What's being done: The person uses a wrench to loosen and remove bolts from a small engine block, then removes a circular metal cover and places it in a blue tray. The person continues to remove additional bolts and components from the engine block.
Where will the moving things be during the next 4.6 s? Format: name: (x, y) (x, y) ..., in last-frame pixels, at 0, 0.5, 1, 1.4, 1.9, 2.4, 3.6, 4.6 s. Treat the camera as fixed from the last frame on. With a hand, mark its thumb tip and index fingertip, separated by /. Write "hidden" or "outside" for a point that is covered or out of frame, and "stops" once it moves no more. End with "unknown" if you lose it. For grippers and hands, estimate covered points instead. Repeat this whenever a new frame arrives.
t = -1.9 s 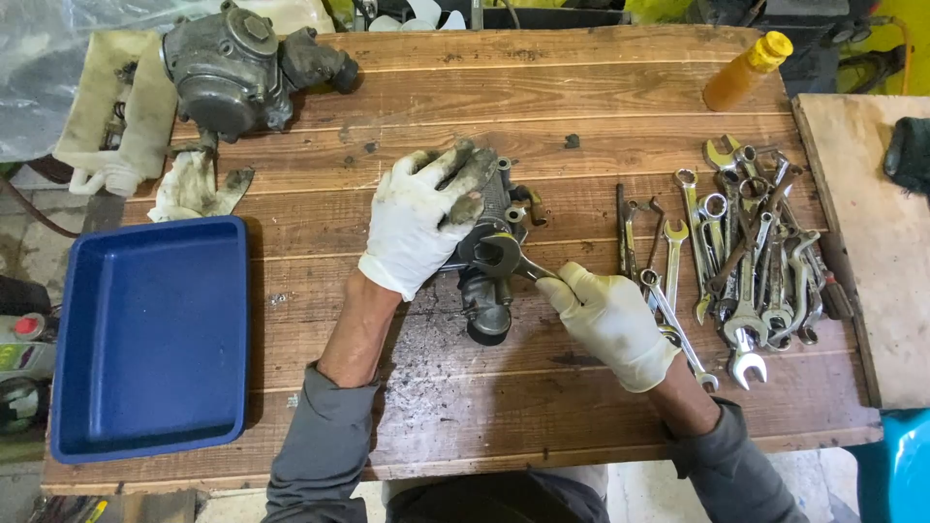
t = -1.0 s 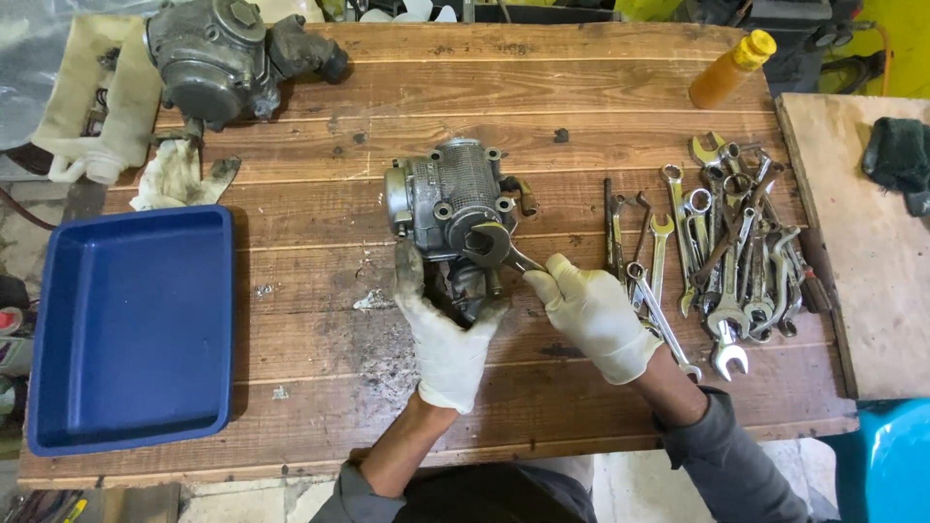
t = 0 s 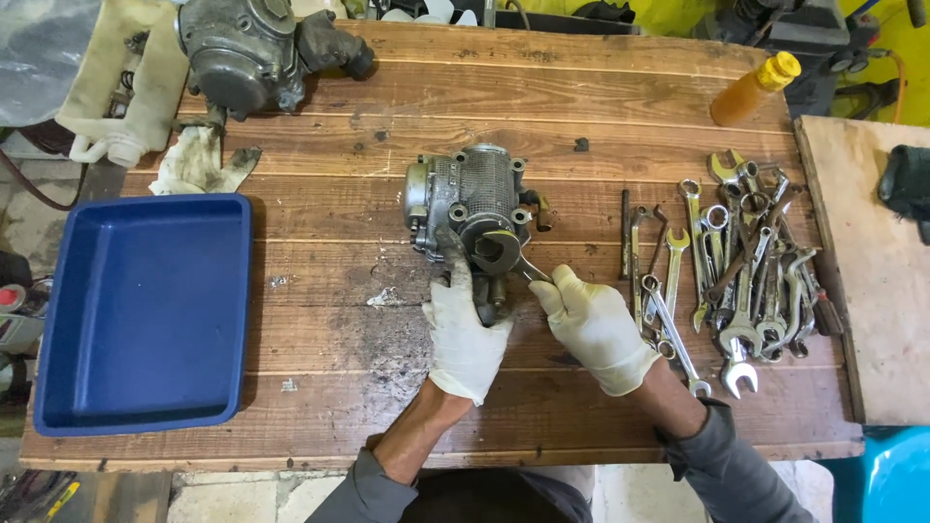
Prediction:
large combination wrench: (568, 296) (585, 283) (611, 217) (631, 254) (595, 278) (587, 274) stops
left hand: (512, 308)/(456, 250) (482, 307)/(452, 254) (486, 315)/(436, 245) (504, 310)/(434, 247) (491, 267)/(488, 225) (464, 255)/(466, 243) (394, 215)/(370, 180) (396, 218)/(381, 191)
right hand: (534, 290)/(557, 293) (547, 276)/(576, 288) (545, 237)/(588, 225) (614, 236)/(615, 246) (580, 265)/(585, 241) (575, 268)/(578, 249) (474, 262)/(456, 247) (457, 253)/(469, 235)

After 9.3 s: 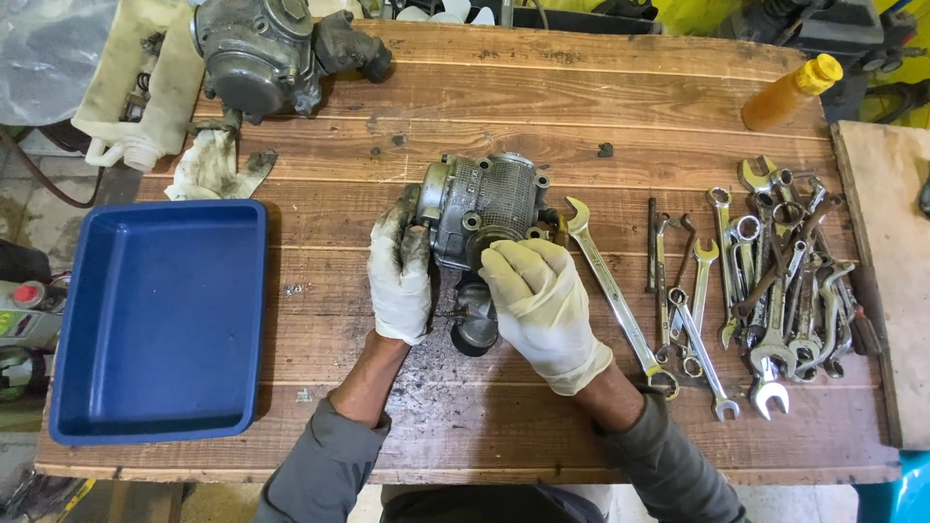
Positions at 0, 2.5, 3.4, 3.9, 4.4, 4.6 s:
left hand: (417, 229)/(401, 204) (505, 275)/(505, 255) (506, 283)/(487, 261) (389, 223)/(379, 192) (401, 220)/(398, 195) (405, 220)/(400, 197)

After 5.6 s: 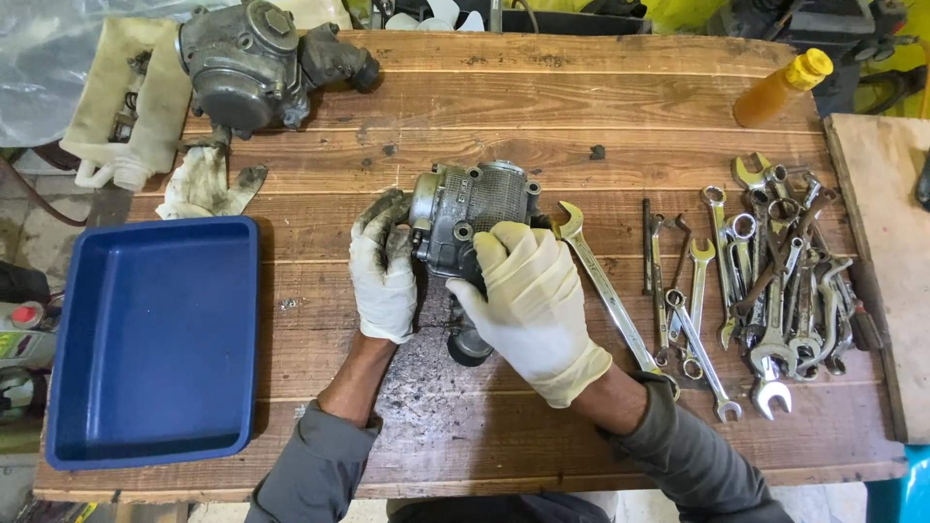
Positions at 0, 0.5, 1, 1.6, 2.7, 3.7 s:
round metal screw cap: (484, 263) (483, 261) hidden hidden (575, 220) (598, 202)
right hand: (457, 275)/(479, 246) (454, 277)/(479, 246) (464, 267)/(475, 248) (476, 266)/(476, 244) (577, 231)/(573, 175) (583, 200)/(568, 192)

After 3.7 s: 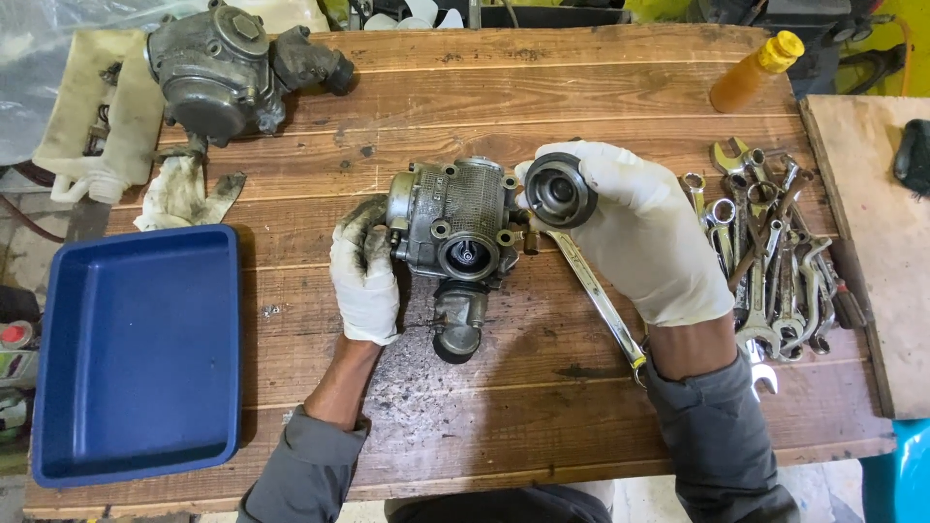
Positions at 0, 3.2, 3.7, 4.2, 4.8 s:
grey metal engine cylinder head with textured top: (453, 224) (450, 227) (444, 221) (446, 220) (439, 208)
round metal screw cap: (559, 192) (190, 349) stops
left hand: (374, 235)/(376, 212) (446, 281)/(473, 196) (518, 270)/(460, 152) (518, 277)/(479, 163) (500, 273)/(482, 144)

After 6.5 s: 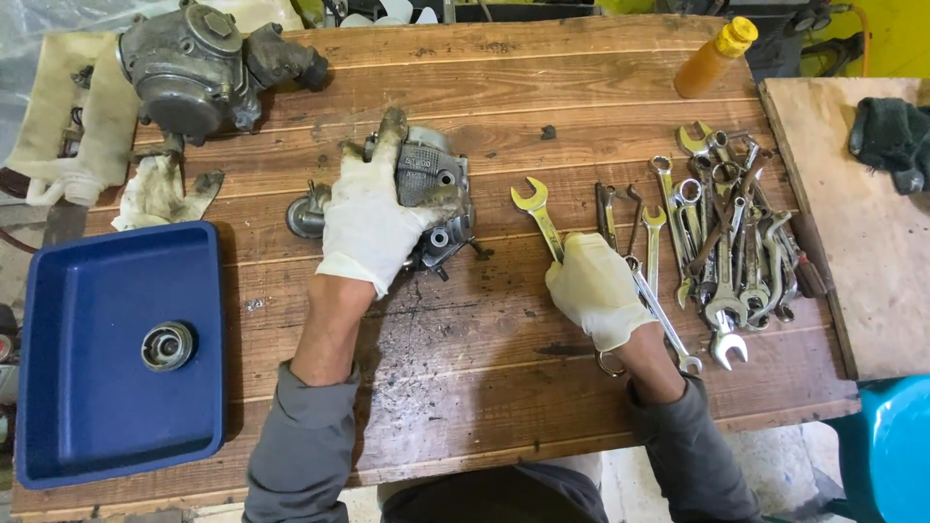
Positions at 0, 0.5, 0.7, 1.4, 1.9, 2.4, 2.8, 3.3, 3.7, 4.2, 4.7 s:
grey metal engine cylinder head with textured top: (405, 200) (403, 214) (403, 214) (400, 213) (400, 214) (402, 216) (401, 216) (399, 222) (400, 222) (399, 217) (391, 216)
large combination wrench: (570, 273) (567, 293) (567, 302) (519, 319) (505, 313) (500, 311) (500, 309) (500, 303) (499, 306) (498, 299) (494, 301)
left hand: (456, 203)/(398, 109) (459, 196)/(382, 118) (455, 208)/(389, 117) (452, 176)/(441, 144) (445, 177)/(439, 150) (443, 178)/(434, 158) (447, 174)/(435, 159) (452, 172)/(436, 156) (450, 170)/(438, 155) (448, 164)/(435, 149) (423, 150)/(420, 162)
right hand: (560, 262)/(574, 265) (539, 285)/(549, 283) (555, 302)/(550, 286) (509, 321)/(506, 269) (494, 320)/(502, 268) (505, 328)/(507, 275) (492, 320)/(504, 269) (493, 320)/(499, 275) (492, 321)/(500, 275) (492, 314)/(498, 269) (497, 314)/(494, 274)

